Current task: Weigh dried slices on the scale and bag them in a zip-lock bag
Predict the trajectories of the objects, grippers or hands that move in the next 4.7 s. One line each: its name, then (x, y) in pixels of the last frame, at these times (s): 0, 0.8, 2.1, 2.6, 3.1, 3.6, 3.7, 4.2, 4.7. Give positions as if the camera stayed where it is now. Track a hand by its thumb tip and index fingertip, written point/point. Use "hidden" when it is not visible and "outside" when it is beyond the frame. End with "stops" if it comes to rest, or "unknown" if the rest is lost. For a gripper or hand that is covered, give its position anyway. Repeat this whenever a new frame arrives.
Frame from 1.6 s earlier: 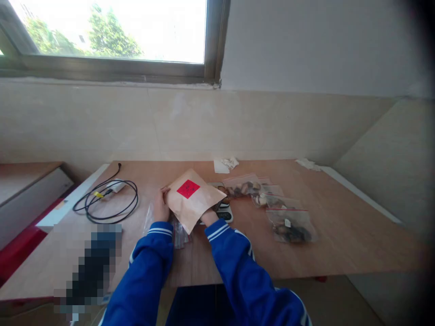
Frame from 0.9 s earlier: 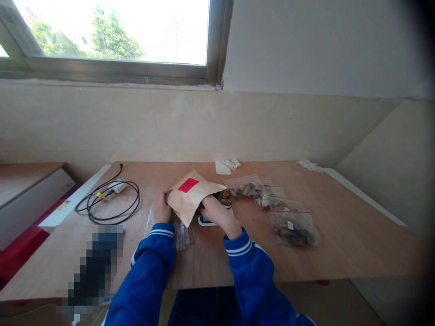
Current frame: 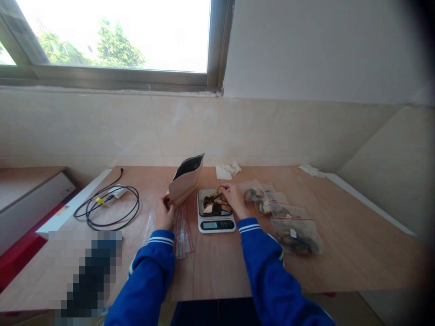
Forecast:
brown paper pouch with red label: (186, 181) (186, 183) (196, 202) (195, 203) (190, 196) (180, 177) stops
left hand: (174, 202)/(169, 196) (175, 202)/(170, 197) (175, 206)/(170, 198) (175, 206)/(169, 198) (175, 205)/(170, 198) (172, 200)/(168, 198) (172, 200)/(169, 199) (171, 203)/(168, 199) (166, 202)/(160, 197)

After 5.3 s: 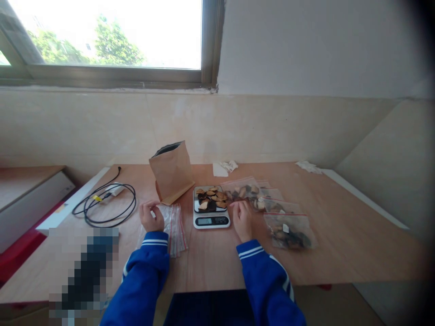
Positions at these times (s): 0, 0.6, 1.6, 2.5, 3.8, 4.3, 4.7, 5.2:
clear zip-lock bag with red seal: (169, 228) (166, 232) (183, 248) hidden hidden (178, 206) stops
bunch of dried slices: (211, 199) (211, 199) (211, 199) (211, 199) (211, 199) (209, 200) (209, 199) (200, 190)
left hand: (154, 207)/(158, 205) (172, 234)/(176, 230) (181, 243)/(182, 235) unknown
right hand: (237, 205)/(231, 208) (237, 207)/(231, 210) (182, 237)/(192, 241) (222, 205)/(220, 194) (218, 203)/(216, 196) (218, 201)/(217, 195) (216, 201)/(217, 197) (196, 191)/(199, 185)

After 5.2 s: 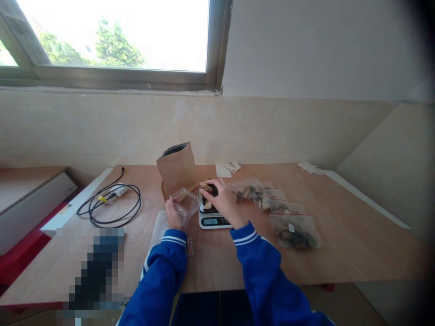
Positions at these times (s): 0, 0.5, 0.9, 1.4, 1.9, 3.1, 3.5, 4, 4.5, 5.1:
bunch of dried slices: (209, 189) (193, 195) hidden hidden hidden hidden hidden hidden hidden (189, 207)
right hand: (203, 191)/(205, 185) (194, 195)/(186, 189) (209, 196)/(202, 189) (206, 207)/(207, 200) (206, 202)/(209, 198) (206, 188)/(201, 189) (222, 218)/(219, 216) (220, 228)/(210, 228) (206, 188)/(200, 184) (216, 195)/(212, 191)

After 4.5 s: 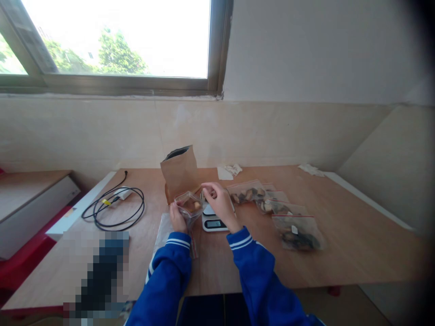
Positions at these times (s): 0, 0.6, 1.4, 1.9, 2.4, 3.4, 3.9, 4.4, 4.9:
clear zip-lock bag with red seal: (189, 209) (190, 210) hidden hidden (190, 210) (192, 210) (192, 210) (192, 210) (213, 222)
bunch of dried slices: hidden (192, 210) hidden hidden (193, 209) (192, 210) (193, 210) (191, 214) (213, 226)
right hand: (209, 190)/(203, 186) (218, 197)/(215, 193) (203, 190)/(195, 186) (210, 200)/(206, 197) (210, 194)/(206, 193) (209, 200)/(207, 193) (208, 204)/(204, 200) (199, 219)/(200, 205) (231, 211)/(222, 216)

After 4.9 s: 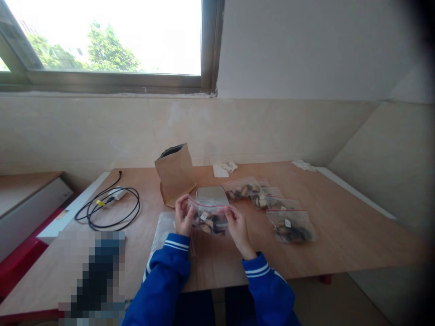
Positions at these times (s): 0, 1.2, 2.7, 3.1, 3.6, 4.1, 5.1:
clear zip-lock bag with red seal: (209, 219) (217, 224) stops
bunch of dried slices: (209, 223) (217, 227) stops
left hand: (193, 208)/(190, 197) (197, 212)/(195, 214) (202, 215)/(200, 214) (201, 214)/(198, 215) stops
right hand: (226, 208)/(218, 213) (241, 213)/(235, 213) (238, 213)/(236, 212) (238, 213)/(237, 212) (238, 213)/(236, 214) (233, 215)/(232, 213) (234, 215)/(232, 214)

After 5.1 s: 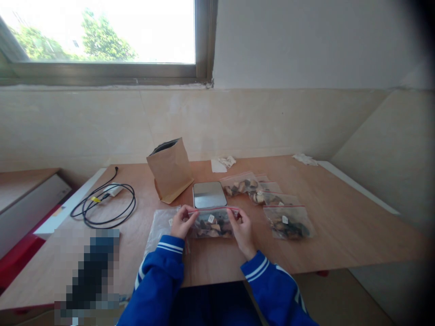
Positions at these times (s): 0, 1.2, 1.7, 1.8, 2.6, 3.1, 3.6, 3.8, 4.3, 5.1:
bunch of dried slices: (212, 226) (212, 228) (212, 230) stops
left hand: (197, 213)/(195, 214) (201, 215)/(201, 214) (204, 217)/(202, 215) (205, 217)/(203, 216) (204, 218)/(202, 217) (206, 220)/(206, 219) (207, 221)/(205, 220) (207, 222)/(207, 217) (209, 222)/(207, 222) (203, 216)/(205, 221)
right hand: (229, 211)/(228, 210) (226, 213)/(224, 213) (226, 217)/(223, 214) (225, 217)/(222, 216) (221, 216)/(220, 216) (216, 220)/(215, 218) (215, 220)/(215, 221) (215, 221)/(214, 217) (213, 225)/(212, 223) (215, 222)/(214, 222)

